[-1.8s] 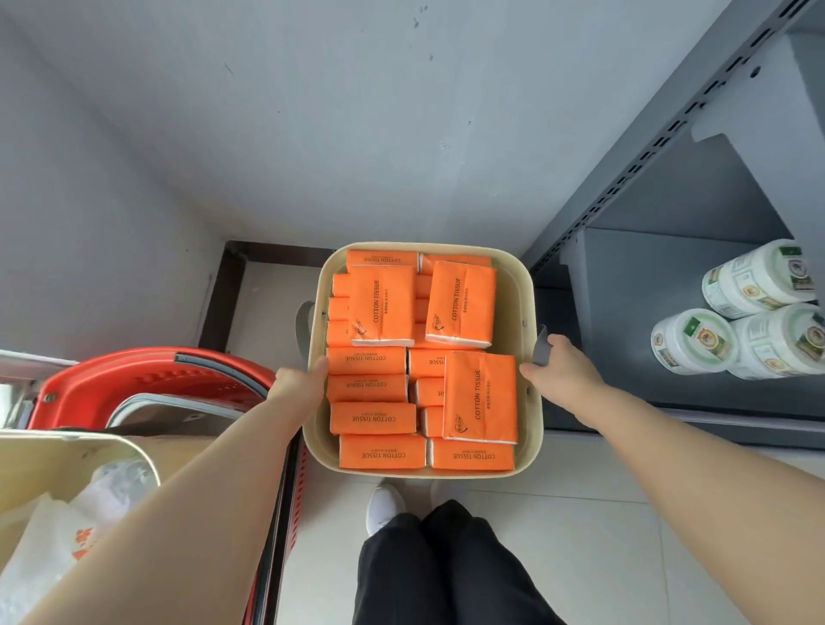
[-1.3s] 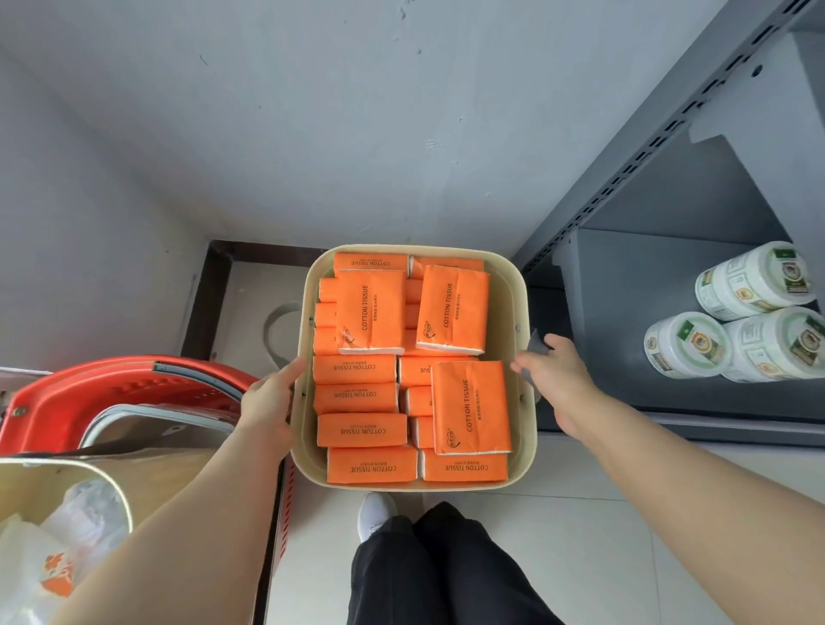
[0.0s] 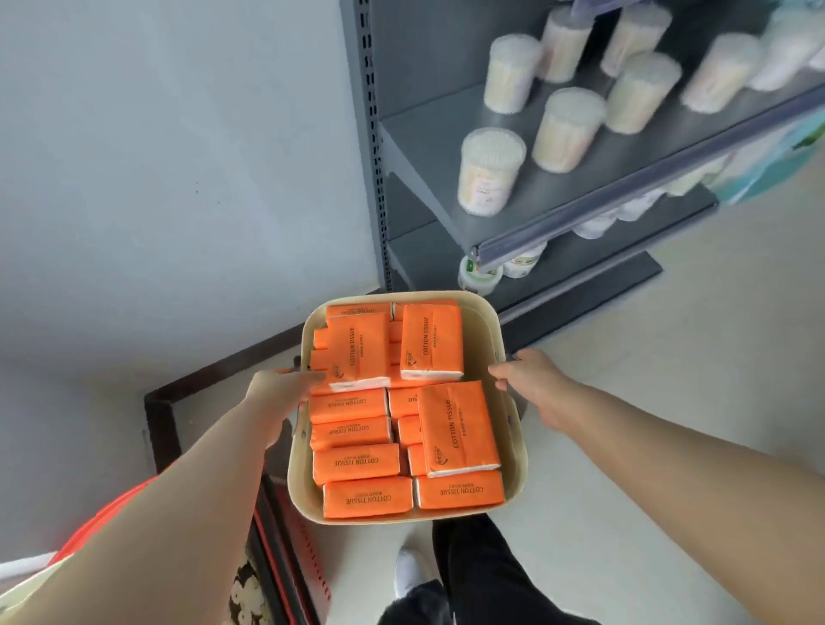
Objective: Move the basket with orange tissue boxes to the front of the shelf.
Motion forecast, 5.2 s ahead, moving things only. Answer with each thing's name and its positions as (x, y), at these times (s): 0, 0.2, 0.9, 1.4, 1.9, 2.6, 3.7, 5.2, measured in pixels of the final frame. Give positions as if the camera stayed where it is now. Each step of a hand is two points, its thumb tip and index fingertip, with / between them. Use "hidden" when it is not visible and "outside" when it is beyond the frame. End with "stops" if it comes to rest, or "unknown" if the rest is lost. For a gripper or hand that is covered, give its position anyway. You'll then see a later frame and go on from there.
beige basket: (406, 406) (488, 425) outside outside outside outside outside outside
orange tissue pack: (358, 349) (441, 354) outside outside outside outside outside outside
orange tissue pack: (432, 340) (519, 350) outside outside outside outside outside outside
orange tissue pack: (458, 428) (541, 451) outside outside outside outside outside outside
orange tissue pack: (348, 406) (420, 410) outside outside outside outside outside outside
left hand: (332, 377)/(316, 380) (408, 382)/(387, 379) (795, 289)/(797, 284) outside outside outside outside outside
right hand: (485, 369)/(507, 357) (588, 391)/(596, 389) outside outside outside outside outside outside

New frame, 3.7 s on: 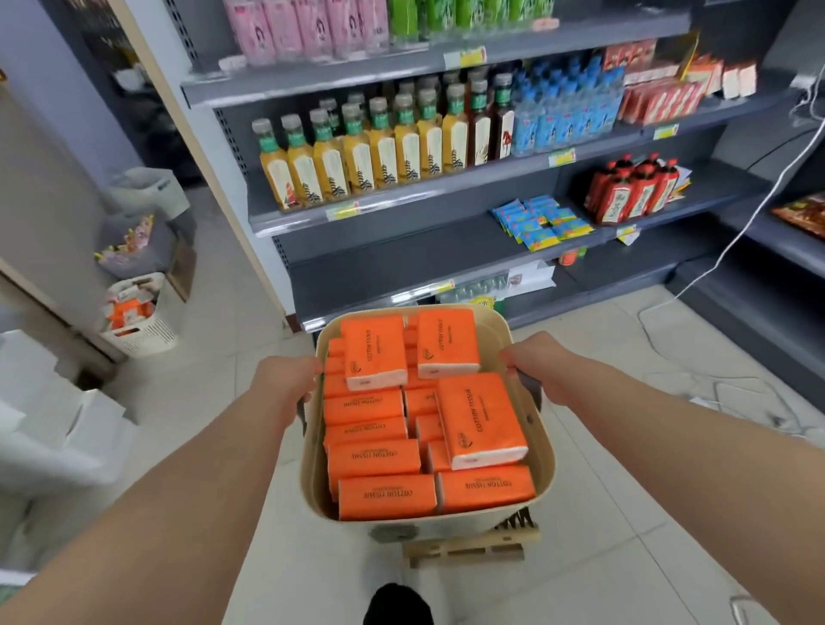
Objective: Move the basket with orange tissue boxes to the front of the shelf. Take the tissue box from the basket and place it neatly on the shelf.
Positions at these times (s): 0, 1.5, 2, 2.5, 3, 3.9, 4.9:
beige basket: (427, 419) (530, 270) (489, 262) (505, 274) (485, 315) (478, 356) (475, 359)
orange tissue pack: (375, 350) (470, 252) (448, 247) (468, 265) (450, 306) (445, 344) (444, 347)
orange tissue pack: (447, 340) (512, 243) (489, 243) (505, 261) (484, 299) (473, 334) (471, 337)
orange tissue pack: (480, 419) (553, 269) (516, 277) (532, 292) (511, 329) (495, 360) (493, 363)
orange tissue pack: (363, 406) (496, 255) (457, 250) (479, 263) (459, 310) (457, 355) hidden
left hand: (320, 371)/(314, 377) (447, 254)/(448, 247) (434, 254)/(428, 249) (463, 261)/(456, 266) (438, 314)/(437, 319) (442, 353)/(441, 356) (470, 289)/(467, 283)
right hand: (502, 363)/(511, 363) (551, 239)/(557, 233) (527, 244)/(528, 245) (536, 266)/(539, 265) (514, 297)/(517, 293) (495, 334)/(497, 336) (515, 292)/(513, 286)

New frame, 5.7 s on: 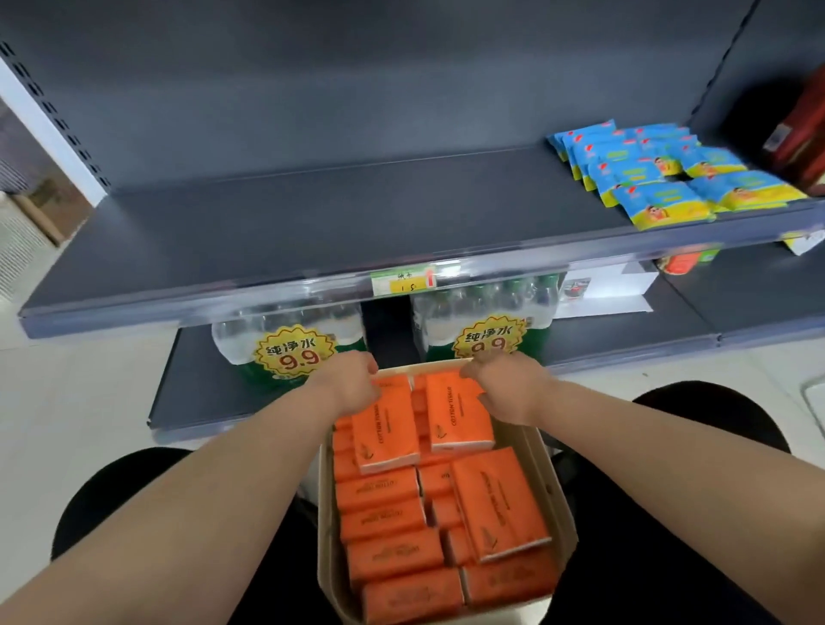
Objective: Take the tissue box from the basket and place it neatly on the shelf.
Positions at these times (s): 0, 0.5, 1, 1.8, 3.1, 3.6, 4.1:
orange tissue pack: (385, 429) (392, 426) (388, 458) (387, 446) (438, 163) (472, 132) (472, 112)
orange tissue pack: (459, 411) (456, 408) (446, 413) (452, 402) (520, 178) (511, 168) (484, 147)
left hand: (380, 386)/(376, 366) (391, 432)/(383, 378) (389, 462)/(392, 381) (382, 443)/(387, 400) (415, 152)/(403, 119) (447, 128)/(448, 105) (447, 118)/(442, 98)
right hand: (480, 390)/(461, 369) (463, 413)/(487, 378) (462, 416)/(445, 376) (474, 407)/(461, 370) (556, 168)/(534, 135) (539, 159)/(521, 130) (510, 133)/(492, 111)

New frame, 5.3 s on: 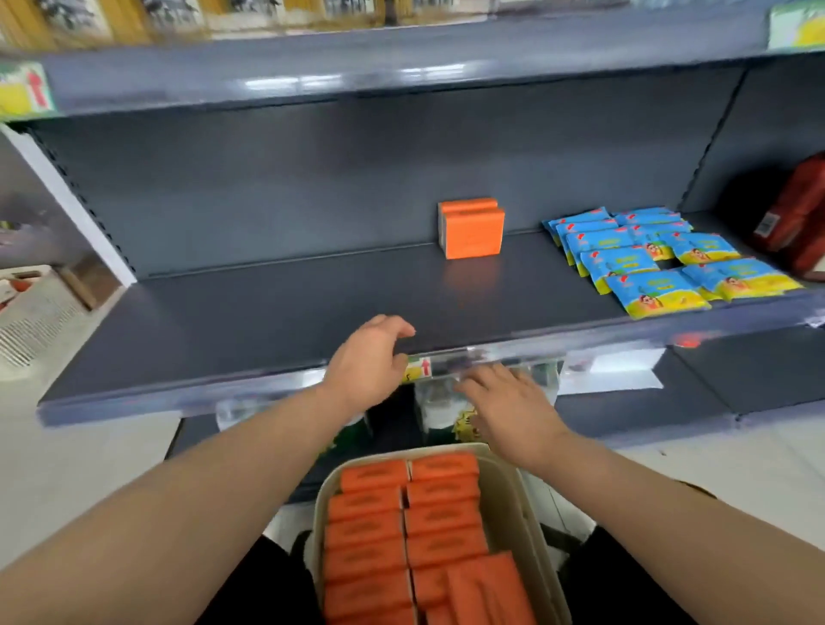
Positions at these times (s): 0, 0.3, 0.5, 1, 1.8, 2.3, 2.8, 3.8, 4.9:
orange tissue pack: (490, 591) (490, 591) (499, 612) (462, 551) (460, 516) (456, 520) (476, 441) (525, 271) (476, 255)
orange tissue pack: (365, 559) (365, 559) (365, 559) (365, 559) (382, 595) (382, 595) (397, 481) (489, 242) (480, 224)
left hand: (400, 352)/(411, 328) (385, 504)/(392, 481) (387, 528)/(394, 508) (427, 530)/(428, 501) (371, 548)/(372, 538) (369, 587)/(366, 576) (392, 460)/(389, 428) (475, 245)/(483, 219) (433, 213)/(437, 202)
right hand: (478, 419)/(458, 388) (472, 519)/(465, 491) (480, 570)/(502, 527) (451, 528)/(469, 471) (474, 527)/(459, 483) (472, 530)/(454, 486) (491, 459)/(482, 421) (557, 264)/(530, 228) (508, 244)/(485, 216)

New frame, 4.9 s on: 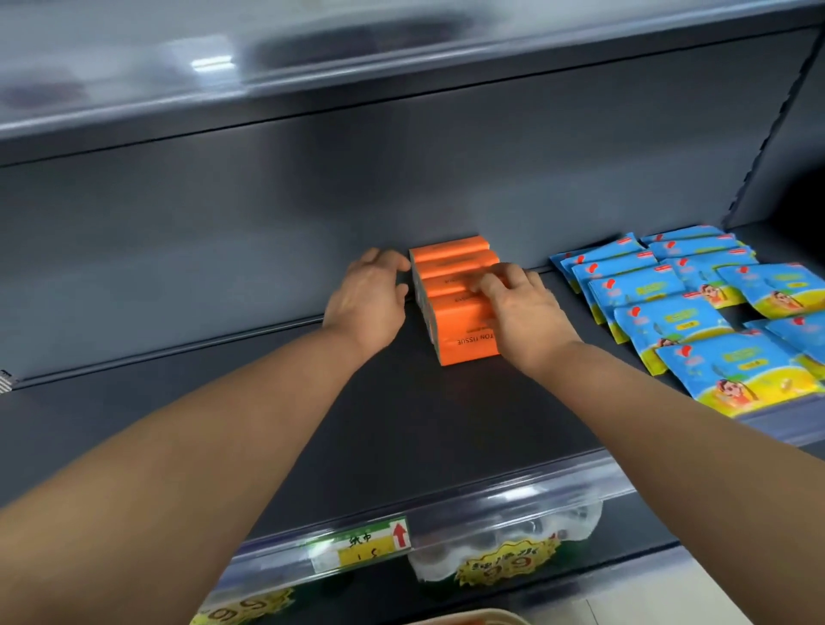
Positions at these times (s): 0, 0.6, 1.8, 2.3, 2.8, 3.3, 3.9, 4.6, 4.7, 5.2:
orange tissue pack: (467, 327) (479, 312) stops
orange tissue pack: outside outside outside outside outside outside (500, 377) (487, 325) stops
orange tissue pack: outside outside outside outside outside (606, 568) (566, 403) (489, 375) stops
left hand: (397, 282)/(402, 263) (384, 535)/(397, 475) outside outside outside (359, 611)/(360, 534) (462, 369)/(468, 325) (428, 309)/(426, 289) (418, 311)/(416, 290) (398, 371)/(418, 340)
right hand: (511, 317)/(474, 275) (480, 556)/(450, 490) outside outside outside (686, 623)/(638, 521) (640, 410)/(583, 349) (535, 364)/(491, 324) (529, 360)/(486, 315) (540, 397)/(492, 333)

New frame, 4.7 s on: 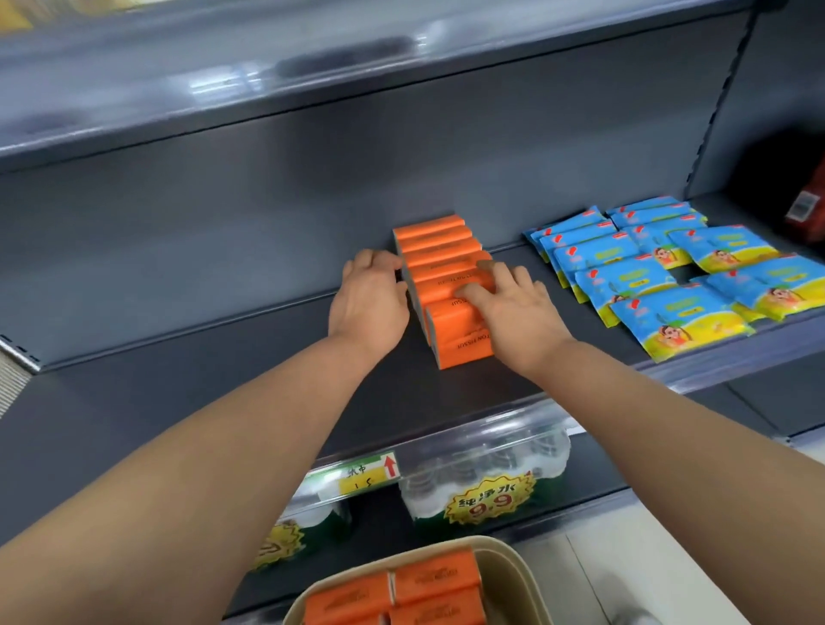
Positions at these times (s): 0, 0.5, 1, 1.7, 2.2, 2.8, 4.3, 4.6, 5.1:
orange tissue pack: (463, 331) (467, 330) (479, 305) stops
orange tissue pack: outside outside outside outside outside outside (472, 350) (487, 329) (479, 327)
orange tissue pack: outside outside outside outside outside outside (534, 368) (499, 383) (488, 377)
left hand: (397, 277)/(395, 260) (379, 323)/(395, 298) outside/(376, 620) outside outside outside/(350, 591) (470, 305)/(456, 281) (485, 353)/(450, 299) (473, 383)/(452, 313)
right hand: (494, 315)/(457, 279) (502, 343)/(460, 292) outside/(446, 620) outside outside outside/(485, 562) (572, 355)/(533, 310) (519, 358)/(496, 324) (514, 372)/(505, 297)

